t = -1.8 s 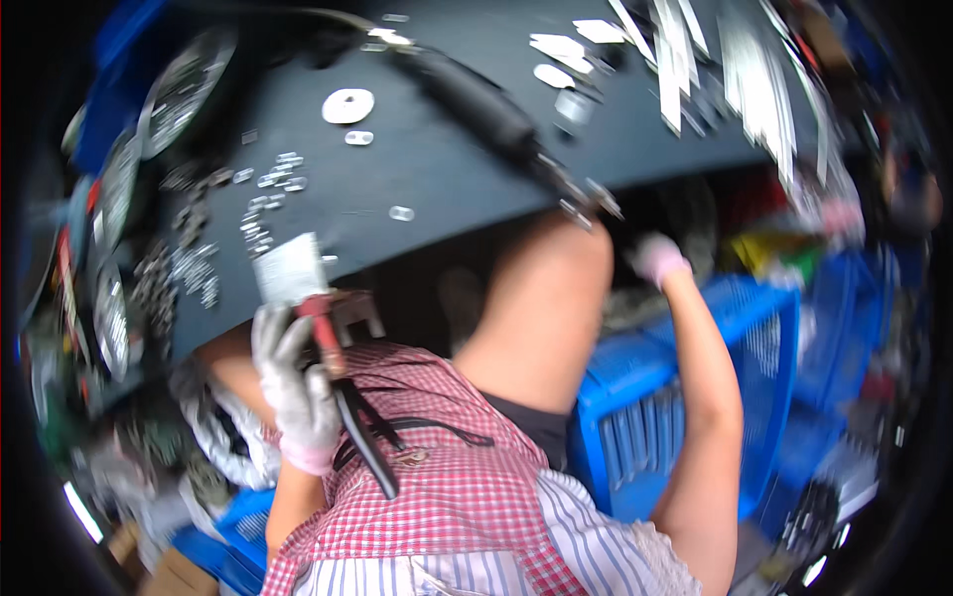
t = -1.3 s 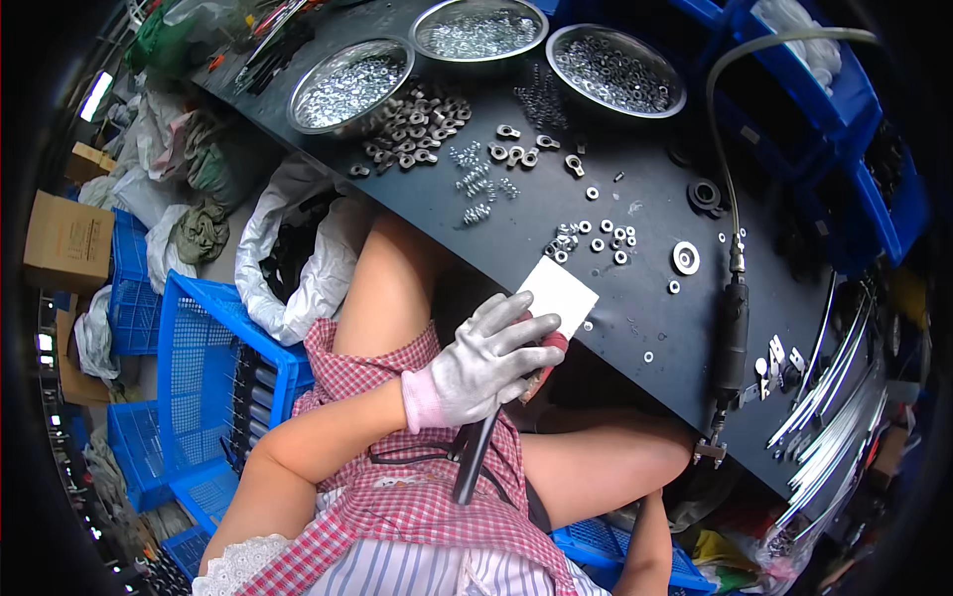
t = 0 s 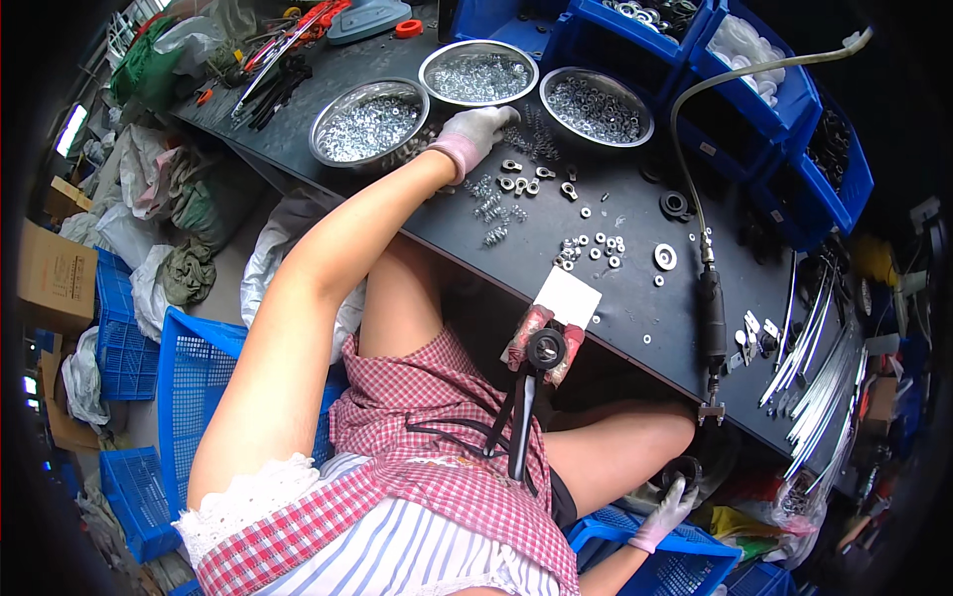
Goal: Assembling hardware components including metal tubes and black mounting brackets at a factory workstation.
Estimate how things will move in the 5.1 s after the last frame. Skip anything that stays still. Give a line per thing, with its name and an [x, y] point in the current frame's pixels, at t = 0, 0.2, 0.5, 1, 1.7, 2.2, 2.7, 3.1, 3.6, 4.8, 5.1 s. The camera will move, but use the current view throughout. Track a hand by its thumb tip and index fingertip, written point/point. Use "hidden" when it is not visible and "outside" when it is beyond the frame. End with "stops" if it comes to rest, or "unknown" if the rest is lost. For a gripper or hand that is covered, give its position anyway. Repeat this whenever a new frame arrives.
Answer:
black tube handle assembly: [526, 395] [526, 395] [526, 395] [526, 395] [521, 404] [528, 399] [523, 404] [503, 401] [543, 405] [511, 413] [519, 413]
small coil spring: hidden hidden hidden hidden hidden [557, 351] [554, 336] [562, 339] [579, 350] [541, 355] hidden
black ribbed plastic cup: hidden hidden hidden hidden hidden hidden [584, 464] [541, 457] [563, 414] [549, 408] [552, 422]
left hand: [498, 141]/[510, 124] [488, 146]/[498, 133] [508, 146]/[518, 133] [525, 133]/[535, 114] [543, 359]/[563, 347] [544, 353]/[556, 345] [554, 349]/[554, 338] [548, 349]/[556, 335] [555, 353]/[567, 343] [535, 369]/[544, 350] [547, 361]/[549, 351]
right hand: [682, 481]/[689, 472] [680, 484]/[688, 475] [681, 484]/[689, 477] [683, 506]/[694, 495] [681, 218]/[675, 199] [683, 199]/[682, 181] [555, 477]/[553, 464] [522, 452]/[507, 449] [513, 400]/[524, 381] [515, 388]/[519, 358] [546, 395]/[514, 399]

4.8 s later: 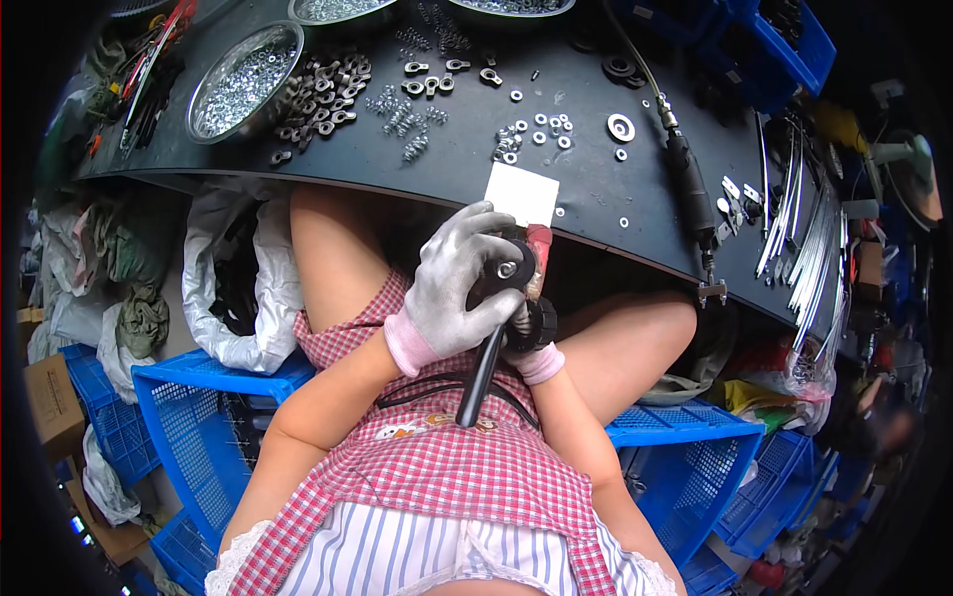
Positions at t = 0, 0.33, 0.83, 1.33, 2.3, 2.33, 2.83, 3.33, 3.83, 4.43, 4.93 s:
black tube handle assembly: [494, 335] [504, 331] [491, 355] [488, 338] [505, 338] [507, 337] [502, 331] [476, 337] [470, 348] [505, 332] [518, 332]
black ribbed plastic cup: [535, 323] [542, 338] [527, 349] [532, 327] [662, 171] [654, 211] [564, 248] [503, 264] [502, 268] [523, 251] [521, 254]
black round plastic disc: [618, 67] [618, 67] [618, 67] [618, 67] [564, 154] [560, 198] [515, 259] hidden hidden hidden hidden
black disc with holes: hidden hidden hidden hidden hidden hidden hidden hidden hidden [564, 216] [519, 243]
left hand: [506, 287]/[510, 262] [518, 275]/[517, 262] [514, 289]/[519, 272] [513, 268]/[525, 250] [526, 278]/[519, 239] [526, 280]/[517, 231] [523, 289]/[515, 225] [517, 305]/[507, 215] [522, 298]/[504, 227] [540, 279]/[527, 205] [541, 285]/[520, 183]
right hand: [489, 312]/[485, 276] [527, 311]/[493, 323] [505, 328]/[471, 347] [502, 307]/[477, 298] [593, 143]/[585, 149] [576, 198]/[566, 209] [553, 229]/[554, 210] [515, 236]/[528, 226] [693, 94]/[707, 85] [583, 200]/[575, 177] [549, 255]/[541, 238]

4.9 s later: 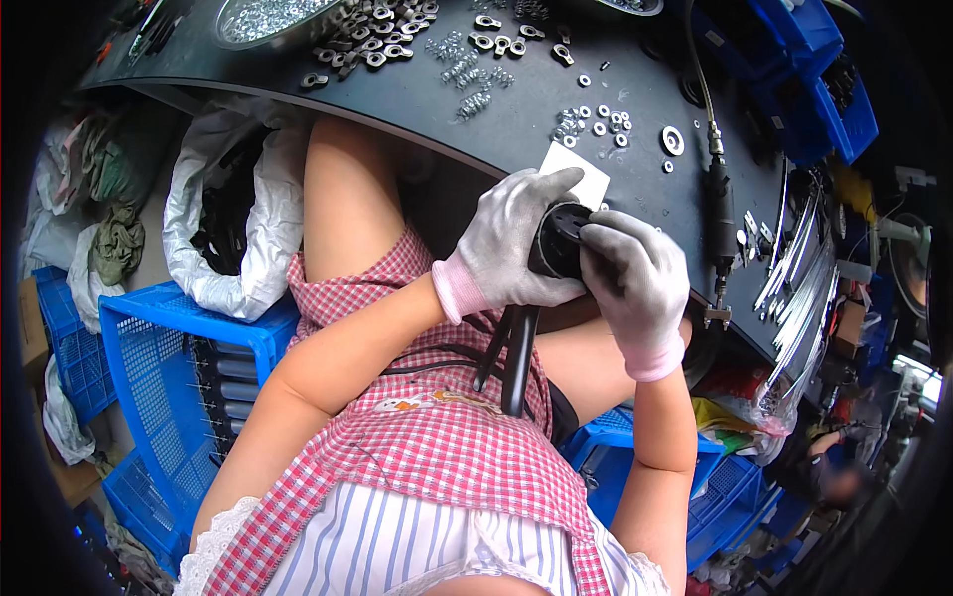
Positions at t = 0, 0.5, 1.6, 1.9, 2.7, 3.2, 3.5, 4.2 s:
black ribbed plastic cup: [560, 241] [567, 227] [557, 251] [559, 253] [562, 255] [573, 262] [578, 264] [577, 252]
black disc with holes: [567, 231] [577, 229] [550, 253] [554, 256] [556, 258] [569, 266] [577, 267] [579, 253]
pneumatic driver with hose: [721, 213] [721, 213] [733, 207] [773, 306] [747, 323] [742, 275] [722, 232] [734, 238]
left hand: [569, 276]/[579, 171] [571, 276]/[578, 186] [559, 279]/[566, 195] [576, 296]/[573, 200] [569, 290]/[575, 196] [581, 299]/[578, 206] [584, 295]/[580, 205] [586, 289]/[580, 202]
right hand: [592, 249]/[594, 232] [599, 301]/[575, 258] [719, 201]/[734, 198] [799, 317]/[792, 262] [775, 345]/[796, 293] [733, 380]/[794, 216] [694, 287]/[730, 154] [702, 229]/[726, 119]

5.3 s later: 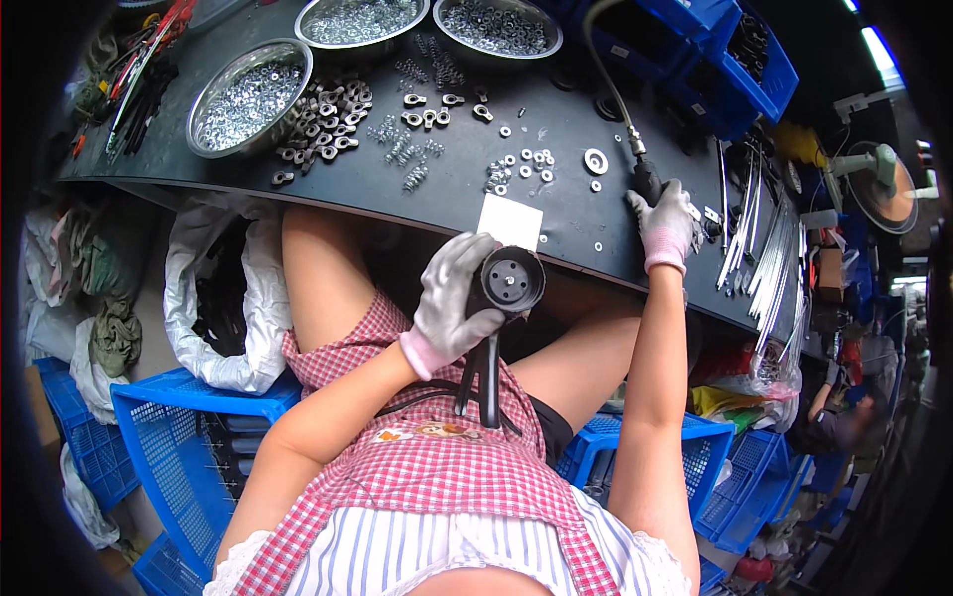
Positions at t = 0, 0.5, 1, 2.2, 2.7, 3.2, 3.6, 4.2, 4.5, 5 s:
black tube handle assembly: [490, 343] [492, 354] [486, 359] [491, 354] [490, 358] [488, 360] stops
black disc with holes: [509, 280] [510, 293] [510, 293] hidden hidden hidden [525, 294] [531, 291] [531, 290] [522, 292]
left hand: [511, 319]/[487, 249] [481, 310]/[478, 303] [480, 302]/[474, 299] [524, 284]/[517, 266] [517, 287]/[520, 268] [520, 286]/[516, 271] [522, 306]/[511, 264] stops
right hand: [635, 194]/[669, 194] [469, 331]/[461, 331] [470, 313]/[462, 337] [534, 280]/[534, 254] [534, 288]/[536, 267] [518, 301]/[533, 252] [588, 292]/[566, 238] [651, 301]/[556, 266] [630, 293]/[551, 265] [600, 308]/[538, 256]

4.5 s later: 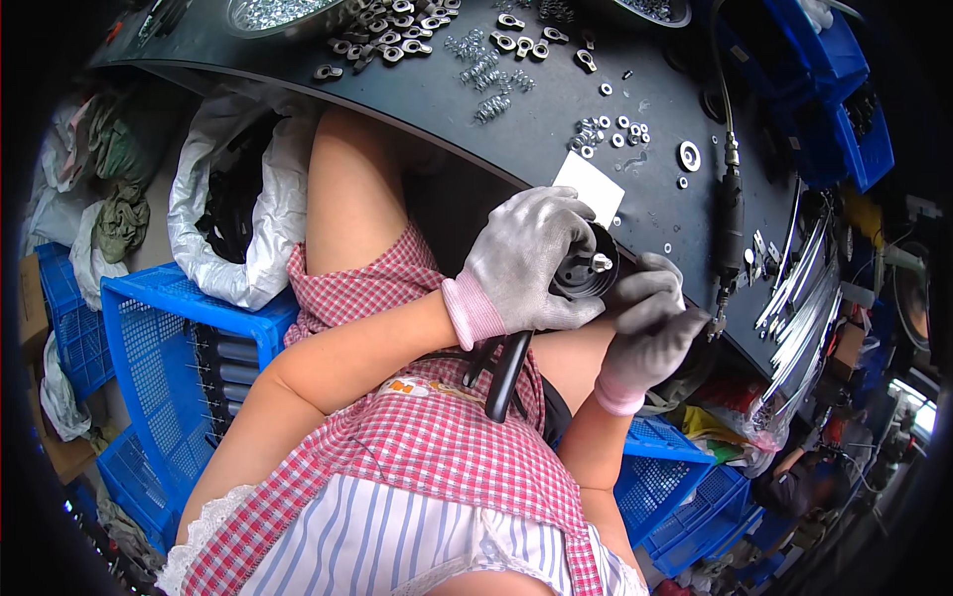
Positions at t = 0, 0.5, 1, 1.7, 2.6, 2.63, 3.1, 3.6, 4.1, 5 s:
black tube handle assembly: [518, 343] [513, 343] [516, 341] [508, 363] [505, 339] [505, 340] [508, 345] [511, 339] [512, 334] [521, 329]
black ribbed plastic cup: [584, 262] [575, 263] [568, 263] [559, 288] [550, 294] [550, 294] [546, 298] [557, 277] [564, 262] [563, 258]
large silver washer: [688, 155] [688, 155] [662, 187] [593, 267] [583, 281] [583, 281] [582, 283] [587, 269] [588, 259] hidden
white round cap: hidden hidden hidden hidden hidden hidden hidden [537, 46] [537, 46] [598, 254]
bunch of translucent plastic discs: hidden hidden hidden hidden hidden hidden hidden [672, 52] [673, 53] [688, 67]
left hand: [581, 295]/[583, 242] [576, 295]/[578, 243] [572, 292]/[575, 245] [576, 321]/[604, 230] [585, 300]/[606, 263] [584, 299]/[605, 262] [585, 298]/[608, 264] [581, 275]/[605, 246] [597, 268]/[603, 239] [607, 283]/[603, 230]
right hand: [704, 328]/[622, 258] [673, 336]/[612, 243] [682, 159]/[696, 144] [604, 338]/[594, 279] outside outside unknown

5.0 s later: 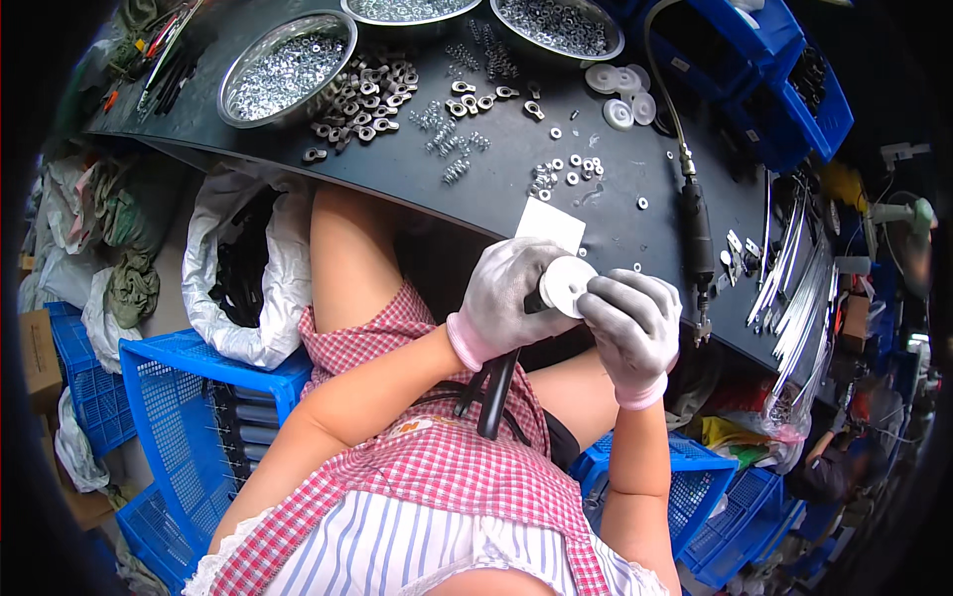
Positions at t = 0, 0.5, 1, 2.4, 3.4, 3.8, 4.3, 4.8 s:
white round cap: [569, 286] [552, 284] [550, 301] [560, 292] [552, 290] [554, 291] [559, 282] [556, 275]
left hand: [578, 310]/[564, 264] [570, 327]/[564, 250] [568, 335]/[557, 261] [576, 320]/[563, 260] [554, 333]/[538, 226] [560, 336]/[543, 231] [566, 328]/[525, 220] [565, 326]/[513, 219]
right hand: [585, 316]/[583, 302] [612, 311]/[621, 290] [570, 191]/[577, 179] [589, 324]/[571, 295] [643, 311]/[603, 266] [567, 338]/[610, 232] [555, 315]/[577, 266] [549, 303]/[584, 267]

